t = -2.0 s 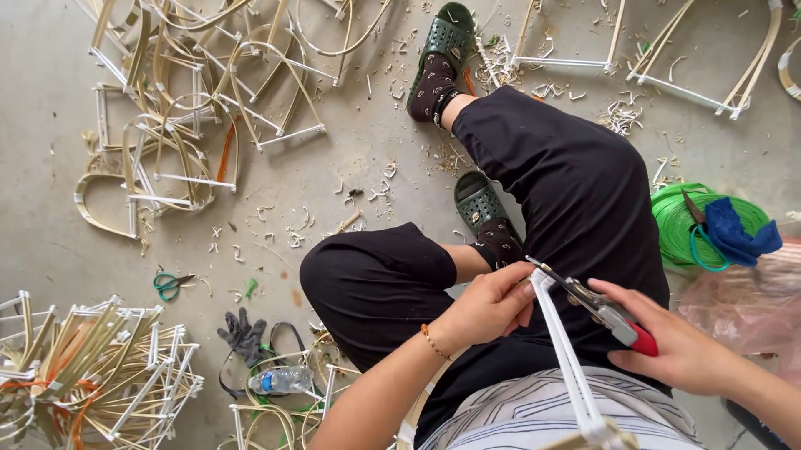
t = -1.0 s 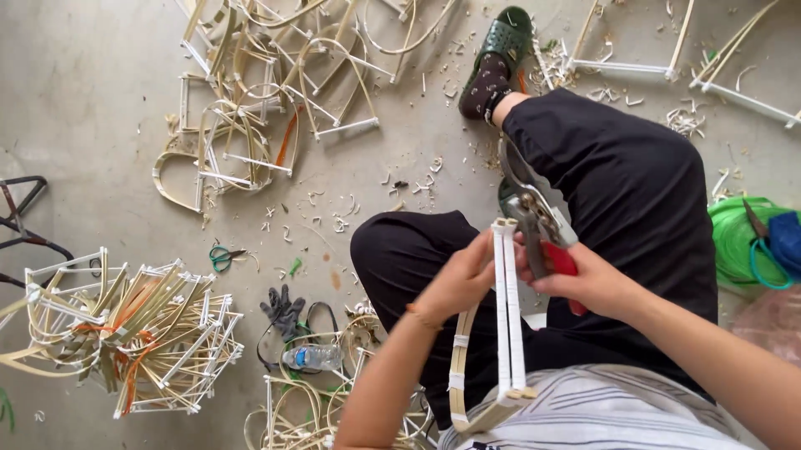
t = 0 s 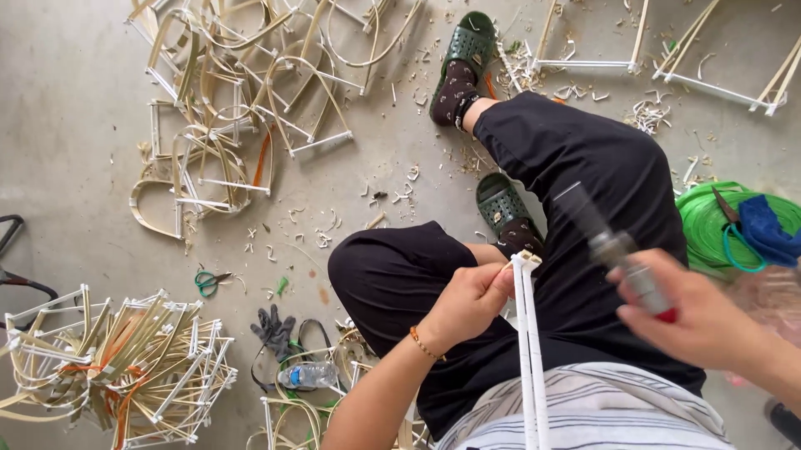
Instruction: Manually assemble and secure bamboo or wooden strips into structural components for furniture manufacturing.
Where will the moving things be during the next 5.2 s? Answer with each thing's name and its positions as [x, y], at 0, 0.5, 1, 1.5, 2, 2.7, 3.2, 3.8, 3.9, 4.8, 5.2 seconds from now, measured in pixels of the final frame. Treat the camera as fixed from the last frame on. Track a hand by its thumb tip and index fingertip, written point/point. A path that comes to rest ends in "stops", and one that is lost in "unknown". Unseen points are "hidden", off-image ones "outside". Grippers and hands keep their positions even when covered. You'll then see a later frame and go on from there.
red-handled pruning shears: [623, 260] [631, 308] [650, 312] stops
blue cloth: [770, 230] [770, 230] [770, 230] [770, 230] [777, 218] [534, 181] [519, 196] [500, 220] [491, 251] [541, 259] [565, 224]
U-shaped bamboo frame with white crossbar: [528, 356] [514, 201] [529, 244] [514, 237] [554, 192] [567, 218] [525, 223] [528, 232] [521, 230] [535, 193] [470, 183]
left hand: [514, 274]/[515, 297] [436, 172]/[445, 157] [438, 183]/[450, 157] [422, 185]/[455, 177] [518, 243]/[531, 231] [516, 278]/[523, 252] [503, 282]/[514, 269] [504, 297]/[516, 273] [503, 295]/[509, 276] [448, 277]/[426, 244] [500, 275]/[507, 247]
right hand: [618, 331]/[602, 287] [660, 336]/[664, 272] [615, 314]/[586, 287] [634, 285]/[608, 288] [780, 225]/[794, 207] [537, 184]/[567, 177] [516, 211]/[520, 195] [511, 217]/[525, 188] [493, 256]/[508, 194] [541, 242]/[521, 235] [546, 219]/[548, 207]

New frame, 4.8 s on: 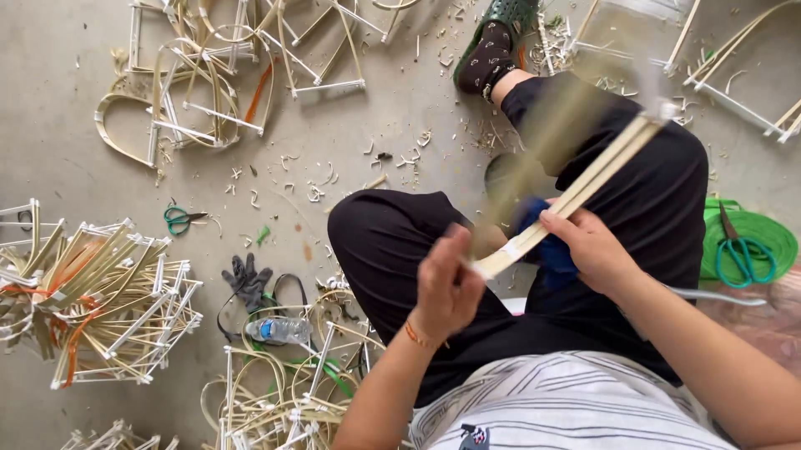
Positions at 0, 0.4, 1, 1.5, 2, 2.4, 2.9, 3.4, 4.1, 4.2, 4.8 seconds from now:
blue cloth: [548, 244] [581, 211] [583, 134] [579, 142] [512, 217] [524, 199] [519, 204] [762, 218] [752, 250] stops
U-shaped bamboo frame with white crossbar: [557, 175] [490, 156] [585, 192] [539, 178] [585, 180] [548, 218] [516, 263] [464, 204] [523, 187] [507, 177] [332, 103]
left hand: [457, 247]/[441, 208] [504, 254]/[513, 229] [518, 281]/[534, 249] [500, 247]/[515, 239] [505, 238]/[513, 223] [503, 243]/[514, 223] [506, 250]/[516, 220] [504, 236]/[523, 220] [462, 200]/[479, 186] [462, 188]/[464, 171] [338, 138]/[347, 153]
right hand: [550, 228]/[528, 218] [561, 204]/[563, 193] [586, 144]/[581, 142] [558, 149]/[571, 129] [505, 205]/[513, 197] [515, 190]/[523, 191] [517, 193]/[529, 180] [739, 199]/[748, 193] [592, 163]/[588, 176] [592, 158]/[585, 162] [660, 139]/[674, 127]

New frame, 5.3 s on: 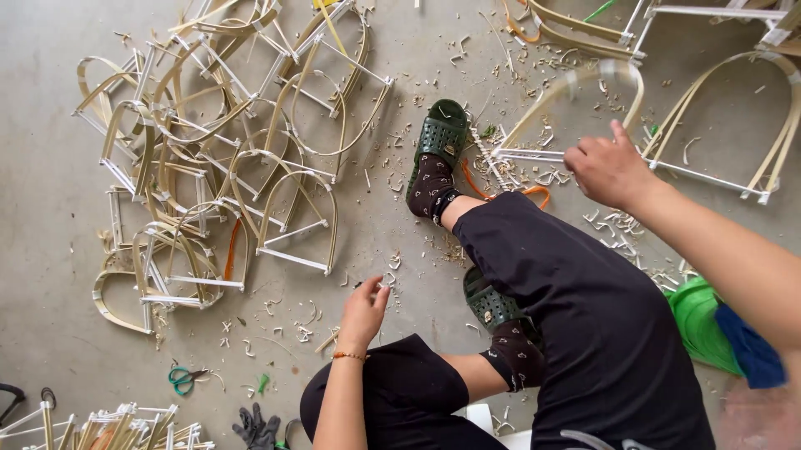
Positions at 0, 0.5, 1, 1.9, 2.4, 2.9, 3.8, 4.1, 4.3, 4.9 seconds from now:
U-shaped bamboo frame with white crossbar: [576, 112] [451, 284] [453, 386] [586, 427] outside [508, 426] [508, 431] [463, 399] [459, 420] outside
left hand: [391, 289]/[380, 276] [407, 321]/[416, 293] [427, 369]/[449, 338] outside outside [403, 407]/[383, 373] [402, 383]/[406, 347] [372, 349]/[395, 335] [398, 347]/[427, 346] outside
right hand: [585, 183]/[590, 172] outside/[552, 361] outside [644, 399]/[609, 368] [648, 441]/[624, 419] [584, 430]/[569, 382] outside/[575, 425] outside/[641, 384] outside/[666, 367] outside/[613, 413]

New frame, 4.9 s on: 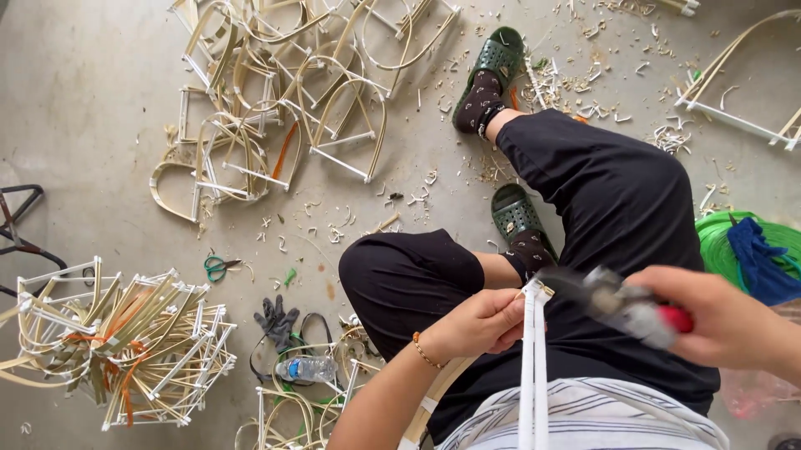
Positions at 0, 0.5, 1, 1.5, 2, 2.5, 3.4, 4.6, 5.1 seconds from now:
red-handled pruning shears: [623, 304] [622, 252] [752, 157] [703, 281] hidden hidden hidden hidden hidden
blue cloth: [761, 260] [761, 260] [761, 260] [761, 260] [753, 231] [544, 228] [594, 211] [550, 248] [532, 234]
U-shaped bamboo frame with white crossbar: [507, 369] [499, 344] [529, 252] [498, 202] [656, 243] [590, 206] [545, 226] [560, 190] [571, 223]
left hand: [527, 300]/[542, 325] [532, 262]/[545, 288] [525, 324]/[546, 305] [511, 239]/[509, 216] [553, 260]/[538, 216] [540, 278]/[551, 255] [523, 299]/[531, 284] [518, 270]/[531, 245] [518, 286]/[531, 272]
right hand: [643, 327]/[624, 291] [599, 313]/[585, 278] [638, 241]/[652, 205] [654, 304]/[681, 276] [756, 245]/[763, 247] [542, 240]/[574, 223] [565, 171]/[594, 131] [554, 225]/[574, 211] [537, 204]/[557, 165]

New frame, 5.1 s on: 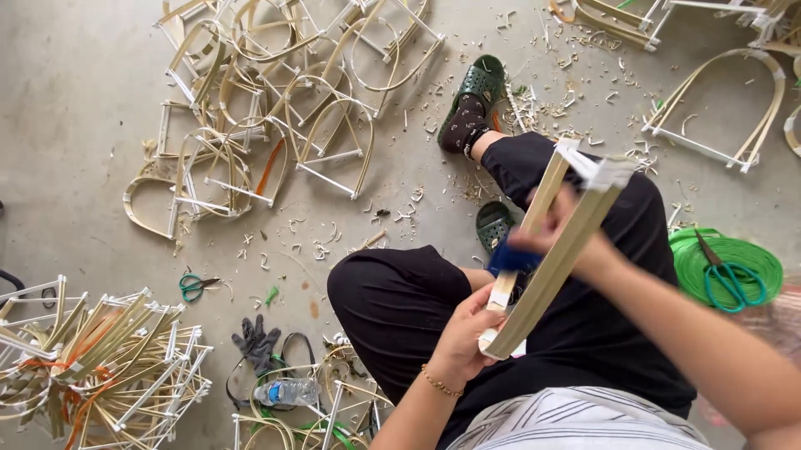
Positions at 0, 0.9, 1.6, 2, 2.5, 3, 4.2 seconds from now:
blue cloth: [513, 256] [508, 244] [504, 251] [543, 263] [552, 261] [538, 215] hidden
U-shaped bamboo frame with white crossbar: [551, 244] [537, 249] [521, 304] [496, 255] [536, 245] [557, 238] [360, 125]
left hand: [503, 306]/[515, 292] [508, 288]/[515, 267] [501, 285]/[510, 264] [473, 263]/[476, 243] [486, 291]/[507, 268] [516, 294]/[523, 277] [463, 289]/[467, 286]
right hand: [518, 225]/[536, 187] [512, 236]/[522, 242] [503, 240]/[507, 239] [532, 233]/[529, 228] [543, 239]/[533, 230] [531, 218]/[555, 216] [668, 170]/[672, 164]

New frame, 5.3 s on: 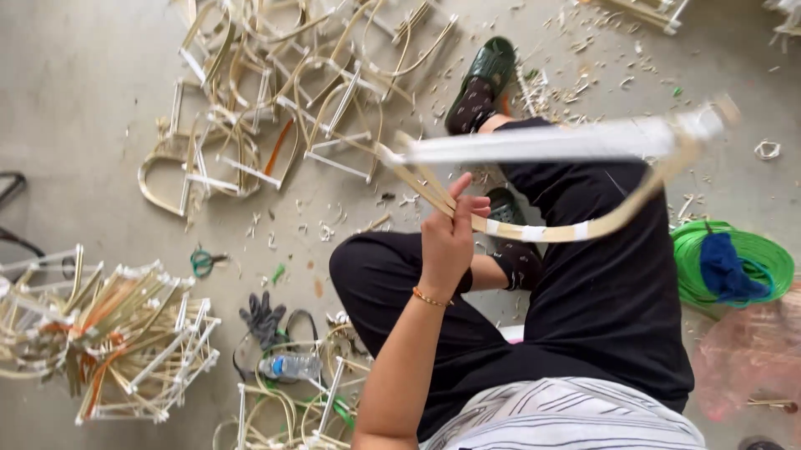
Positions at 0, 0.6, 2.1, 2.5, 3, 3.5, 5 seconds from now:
U-shaped bamboo frame with white crossbar: [551, 181] [514, 202] [541, 269] [545, 282] [539, 277] [483, 287] [482, 342]
left hand: [471, 200]/[474, 183] [459, 219]/[463, 197] [447, 235]/[431, 211] [479, 260]/[452, 224] [526, 312]/[504, 269] [557, 221]/[560, 195] [561, 339]/[551, 330]

